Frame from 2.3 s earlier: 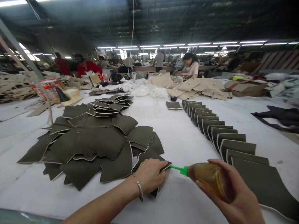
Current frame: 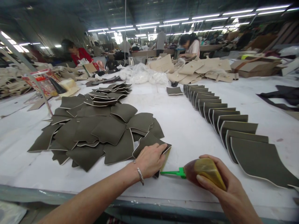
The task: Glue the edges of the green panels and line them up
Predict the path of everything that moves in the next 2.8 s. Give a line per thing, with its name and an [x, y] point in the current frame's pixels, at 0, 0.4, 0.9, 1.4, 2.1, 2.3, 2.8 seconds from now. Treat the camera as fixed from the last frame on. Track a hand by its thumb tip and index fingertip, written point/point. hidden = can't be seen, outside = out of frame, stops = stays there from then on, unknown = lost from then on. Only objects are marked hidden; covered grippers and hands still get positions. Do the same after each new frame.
glue bottle with green nozzle: [204, 173] [204, 175] [205, 171] [206, 168] [208, 160] [207, 158] [205, 168]
right hand: [198, 172]/[202, 158] [199, 173]/[202, 159] [198, 174]/[202, 160] [200, 167]/[205, 155] [202, 159]/[210, 149] [203, 158]/[210, 148] [201, 166]/[204, 155]

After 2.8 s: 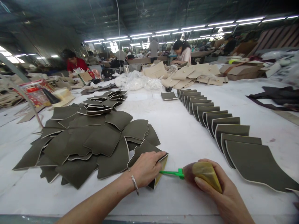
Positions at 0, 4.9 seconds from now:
dark green panel: [147, 154] [169, 94]
left hand: [158, 163]/[167, 154] [153, 149]/[160, 134]

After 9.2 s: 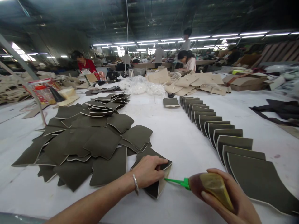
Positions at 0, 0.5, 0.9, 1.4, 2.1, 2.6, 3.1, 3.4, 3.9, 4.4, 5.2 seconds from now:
glue bottle with green nozzle: [210, 189] [209, 195] [208, 202] [209, 195] [210, 200] [210, 202] [212, 198] [213, 187] [213, 178] [215, 183] [214, 180]
right hand: [206, 185]/[210, 172] [204, 193]/[207, 178] [203, 197]/[205, 181] [202, 194]/[207, 181] [204, 199]/[208, 183] [205, 198]/[207, 182] [207, 197]/[211, 182] [207, 186]/[211, 173] [209, 178]/[215, 167] [210, 180]/[215, 169] [210, 180]/[217, 168]

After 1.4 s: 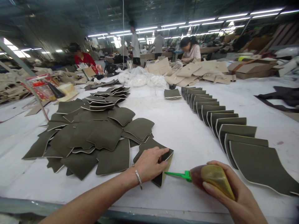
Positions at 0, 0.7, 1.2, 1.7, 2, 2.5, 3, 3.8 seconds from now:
glue bottle with green nozzle: [211, 180] [212, 185] [211, 187] [213, 182] [214, 173] [215, 165] [216, 170] [215, 166]
right hand: [204, 180]/[208, 167] [205, 184]/[209, 169] [207, 183]/[209, 169] [209, 182]/[212, 168] [209, 172]/[213, 160] [211, 164]/[217, 155] stops

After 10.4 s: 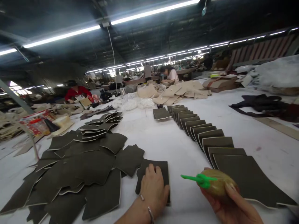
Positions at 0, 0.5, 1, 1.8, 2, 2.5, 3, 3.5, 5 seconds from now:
glue bottle with green nozzle: [219, 185] [219, 185] [209, 185] [197, 181] [198, 181] [201, 176] [201, 190] [202, 186] [203, 193]
dark green panel: [153, 179] [149, 174] stops
left hand: [167, 187]/[160, 173] [165, 188]/[161, 172] [156, 182]/[166, 172] [157, 183]/[166, 169] [158, 183]/[166, 172] [159, 184]/[165, 173] [160, 185]/[165, 172] [160, 184]/[164, 171] [159, 182]/[164, 171]
right hand: [224, 179]/[215, 170] [227, 183]/[215, 173] [205, 185]/[211, 168] [189, 184]/[194, 167] [190, 180]/[197, 166] [192, 180]/[200, 166] [194, 185]/[198, 170] [196, 193]/[199, 174] [197, 193]/[200, 175]

